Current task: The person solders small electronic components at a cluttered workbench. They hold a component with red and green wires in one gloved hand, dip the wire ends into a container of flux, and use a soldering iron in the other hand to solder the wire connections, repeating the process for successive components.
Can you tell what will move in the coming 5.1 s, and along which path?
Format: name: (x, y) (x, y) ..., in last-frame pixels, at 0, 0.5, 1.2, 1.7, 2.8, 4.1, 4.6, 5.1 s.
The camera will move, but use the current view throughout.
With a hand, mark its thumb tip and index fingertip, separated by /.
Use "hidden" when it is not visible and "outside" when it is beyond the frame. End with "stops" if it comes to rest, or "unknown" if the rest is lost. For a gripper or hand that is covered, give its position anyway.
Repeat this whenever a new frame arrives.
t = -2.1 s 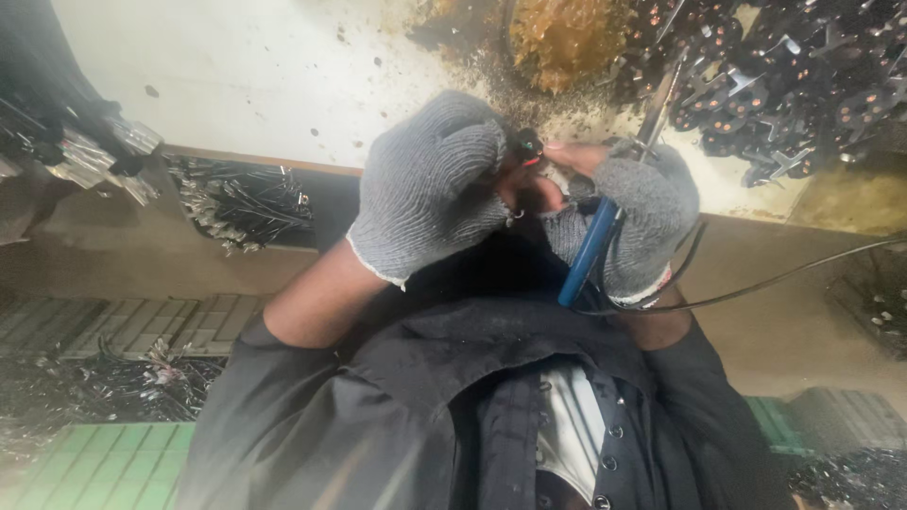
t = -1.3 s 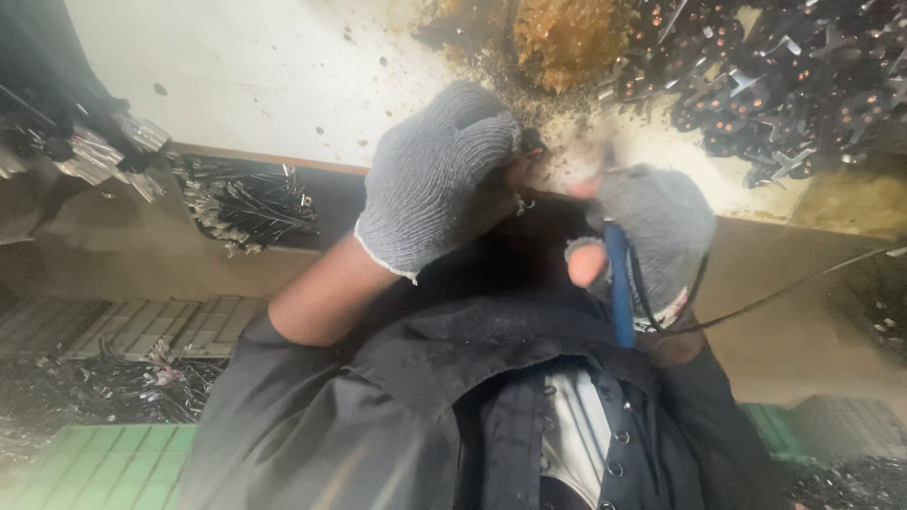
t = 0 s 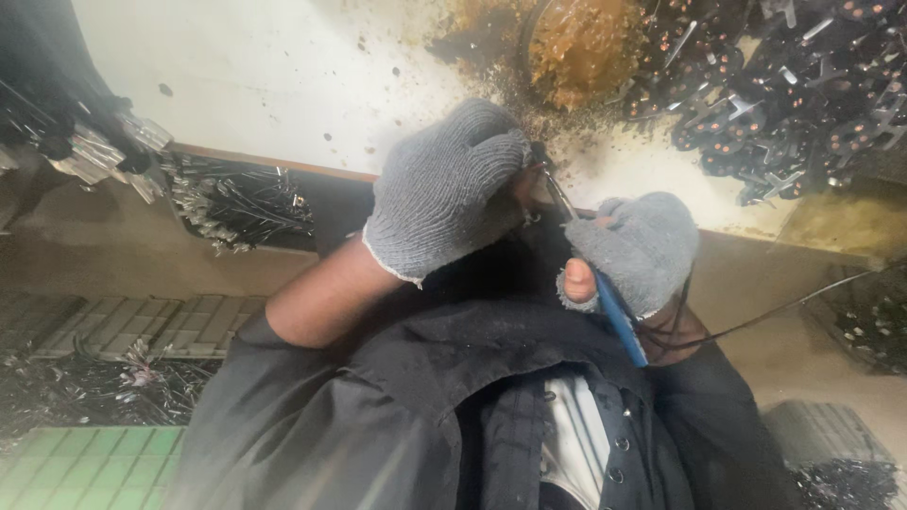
blue-handled soldering iron: (590, 261) (582, 263) (653, 212) (625, 194) (721, 148) (620, 226) (653, 193) (667, 194)
black cable with red and green wires: (530, 169) (532, 169) (529, 172) (532, 172) (520, 200) (506, 169) (522, 182) (513, 193)
left hand: (532, 177)/(524, 160) (533, 174)/(527, 158) (524, 178)/(522, 156) (527, 186)/(517, 165) (534, 232)/(525, 202) (498, 178)/(517, 164) (492, 224)/(512, 198) (491, 232)/(503, 215)
right hand: (551, 265)/(564, 233) (555, 238)/(566, 236) (593, 202)/(608, 183) (554, 174)/(554, 157) (654, 104)/(688, 109) (562, 215)/(562, 196) (577, 182)/(577, 163) (597, 165)/(597, 133)

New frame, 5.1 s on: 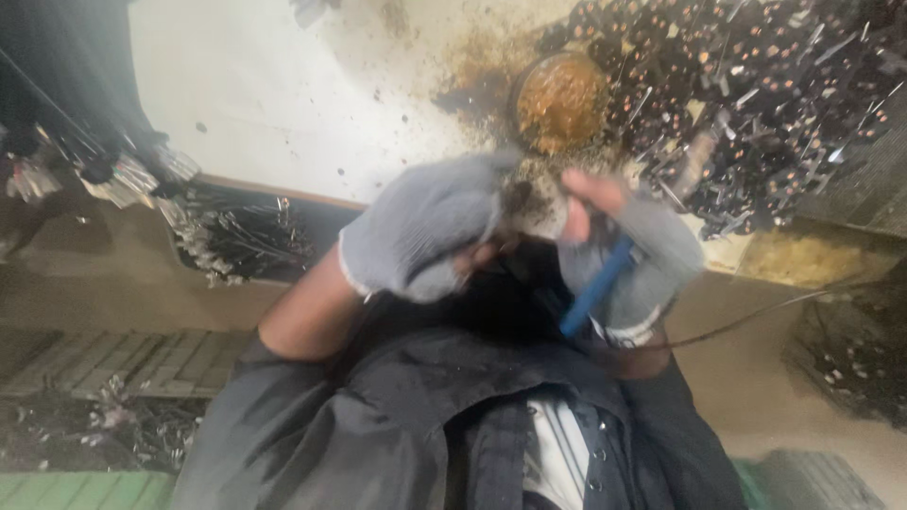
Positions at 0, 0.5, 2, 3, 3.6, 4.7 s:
blue-handled soldering iron: (636, 231) (584, 240) (629, 250) (601, 210) (623, 230) (632, 253)
black cable with red and green wires: hidden hidden hidden hidden (466, 215) (527, 266)
left hand: (485, 260)/(495, 246) (474, 287)/(463, 266) (497, 253)/(511, 236) (113, 111)/(94, 89) (387, 269)/(408, 246) (516, 259)/(513, 256)
right hand: (576, 206)/(575, 178) (556, 201)/(554, 186) (564, 221)/(565, 202) (523, 199)/(554, 196) (537, 223)/(555, 205) (554, 259)/(542, 246)

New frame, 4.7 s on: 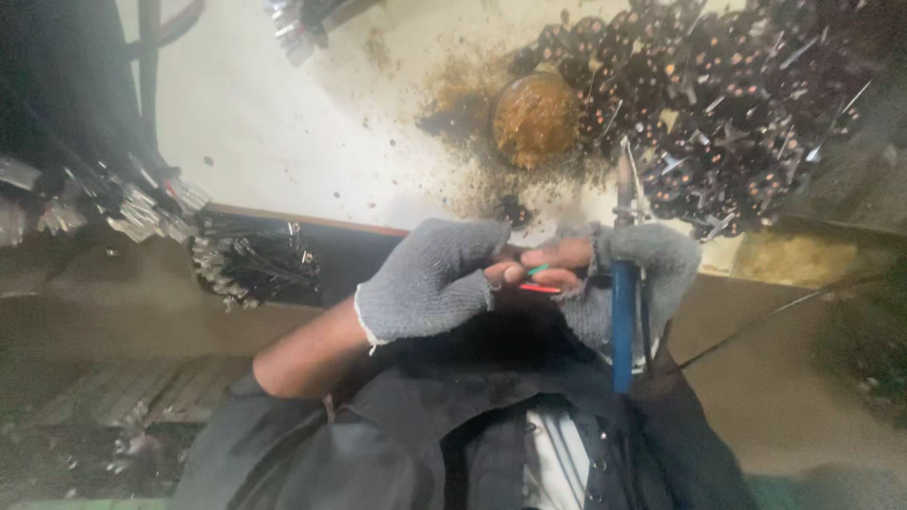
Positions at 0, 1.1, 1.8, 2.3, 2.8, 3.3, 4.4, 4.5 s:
blue-handled soldering iron: (624, 262) (618, 229) (636, 248) (633, 273) (595, 251) (594, 252) (569, 301) (568, 297)
black cable with red and green wires: (522, 279) (508, 251) (504, 254) (495, 256) (486, 156) (489, 245) (505, 249) (506, 249)
left hand: (509, 274)/(507, 271) (506, 268)/(504, 247) (515, 276)/(502, 253) (506, 263)/(487, 228) (512, 163)/(496, 149) (508, 244)/(475, 236) (502, 259)/(496, 232) (501, 255)/(497, 232)
right hand: (547, 271)/(536, 260) (535, 246)/(545, 231) (535, 257)/(545, 245) (533, 259)/(541, 252) (540, 237)/(557, 225) (516, 258)/(543, 239) (548, 291)/(562, 290) (538, 298)/(555, 282)

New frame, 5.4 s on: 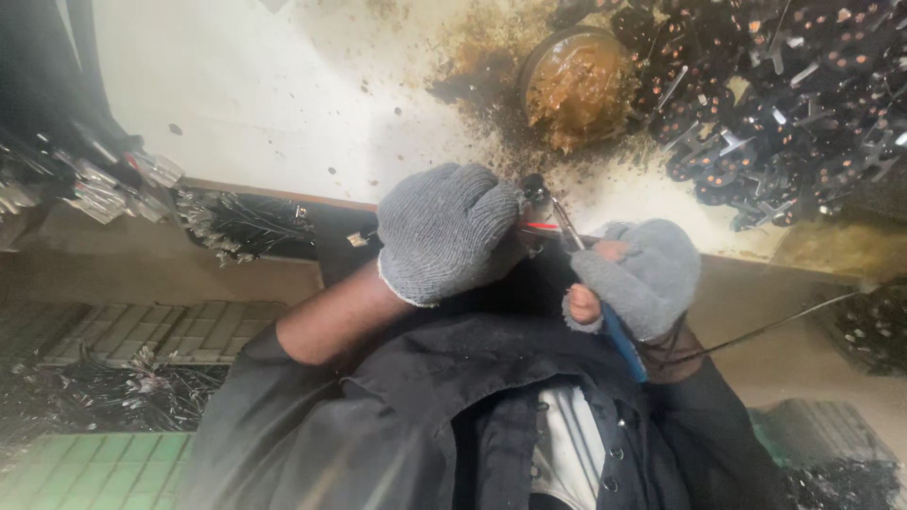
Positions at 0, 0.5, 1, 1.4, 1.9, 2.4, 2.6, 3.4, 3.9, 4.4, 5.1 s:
blue-handled soldering iron: (592, 280) (576, 277) (579, 278) (655, 250) (631, 225) (651, 234) (646, 235) (655, 245) (676, 220) (675, 219) (661, 217)
black cable with red and green wires: (524, 222) (527, 224) (523, 220) (520, 216) (526, 215) (530, 240) (533, 243) (522, 252) (464, 108) stops
small round black component: (533, 186) (533, 186) (533, 186) (526, 185) (528, 183) (538, 219) (536, 205) (522, 193) (480, 36) stops
left hand: (519, 240)/(517, 209) (520, 235)/(514, 213) (511, 231)/(506, 210) (503, 224)/(505, 205) (518, 229)/(498, 208) (523, 251)/(505, 221) (526, 265)/(525, 247) (540, 258)/(513, 259) (501, 120)/(478, 112) (506, 111)/(476, 114) (506, 107)/(476, 104)
right hand: (557, 275)/(570, 256) (564, 268)/(566, 280) (557, 277)/(561, 267) (625, 260)/(608, 222) (542, 225)/(564, 206) (545, 240)/(555, 229) (545, 241)/(558, 234) (555, 245)/(564, 234) (576, 213)/(586, 200) (575, 212)/(586, 201) (572, 219)/(579, 209)

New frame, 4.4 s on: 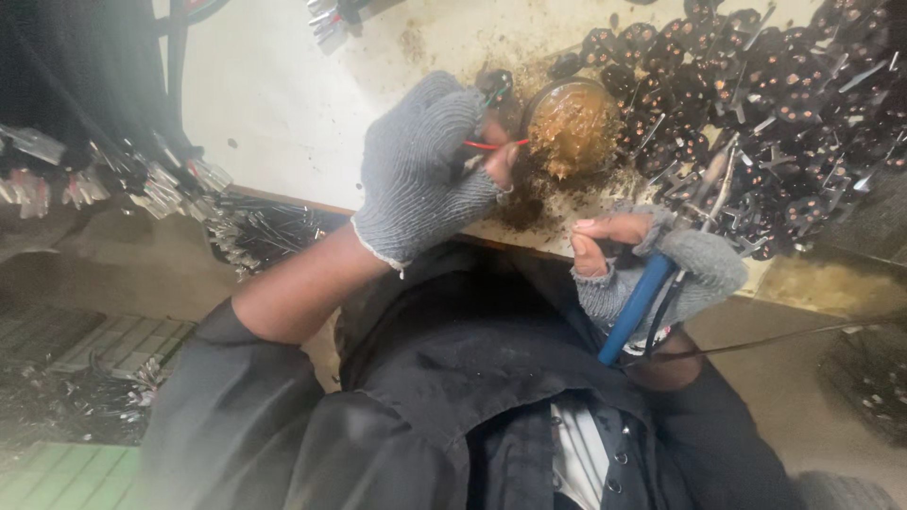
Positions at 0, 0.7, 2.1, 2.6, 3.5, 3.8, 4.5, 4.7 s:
blue-handled soldering iron: (666, 252) (652, 249) (600, 267) (598, 266) (571, 307) stops
black cable with red and green wires: (482, 143) (482, 139) (529, 231) stops
small round black component: (495, 85) (500, 85) (533, 213) stops
left hand: (515, 147)/(489, 147) (515, 144)/(490, 140) (514, 247)/(500, 234) (519, 235)/(502, 232) (528, 243)/(513, 226) (529, 236)/(517, 220) (525, 244)/(515, 228) (531, 236)/(516, 224)
right hand: (575, 241)/(585, 232) (571, 247)/(578, 238) (553, 246)/(550, 221) (550, 240)/(551, 219) (554, 290)/(563, 311) (560, 284)/(569, 300) (557, 283)/(565, 295) (554, 278)/(562, 289)

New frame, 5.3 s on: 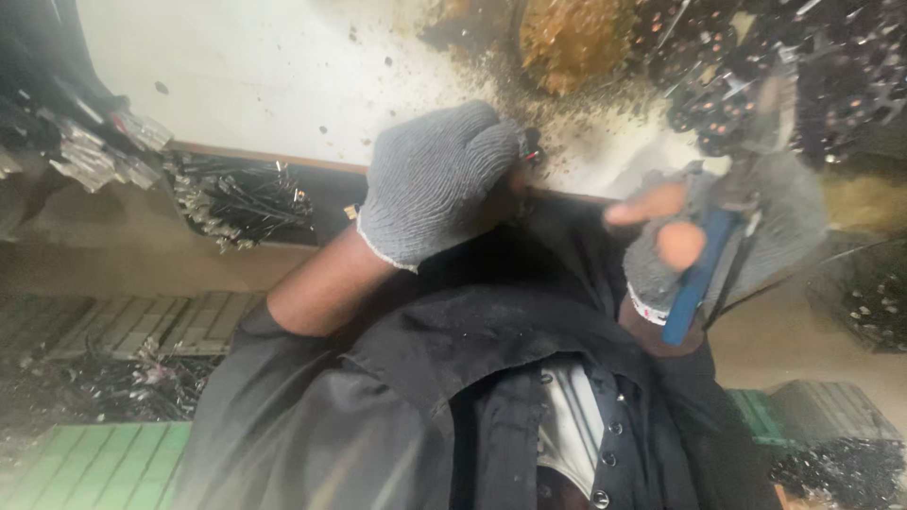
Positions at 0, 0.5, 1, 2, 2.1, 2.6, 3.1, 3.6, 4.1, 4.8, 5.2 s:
blue-handled soldering iron: (720, 210) (808, 129) (659, 190) (587, 227) (612, 194) (626, 187) (625, 187) (615, 183) (618, 177) (698, 222) (675, 203)
black cable with red and green wires: (527, 157) (528, 151) (527, 153) (530, 151) (534, 149) (463, 221) hidden hidden hidden hidden hidden
small round black component: hidden hidden (597, 145) (567, 123) (567, 126) (569, 128) (570, 128) (566, 125) (560, 126) stops
black cable with red and green wires: hidden hidden hidden hidden hidden hidden hidden hidden hidden (532, 231) (542, 205)
left hand: (518, 169)/(501, 159) (521, 161)/(506, 155) (526, 158)/(508, 153) (523, 157)/(503, 153) (520, 164)/(501, 151) (428, 229)/(426, 206) unknown
right hand: (643, 198)/(646, 181) (669, 123)/(813, 98) (595, 156)/(622, 157) (546, 193)/(561, 185) (563, 159)/(553, 172) (564, 154)/(580, 174) (574, 146)/(584, 149) (567, 146)/(560, 143) (567, 141)/(572, 162) (573, 231)/(592, 221) (549, 215)/(564, 205)

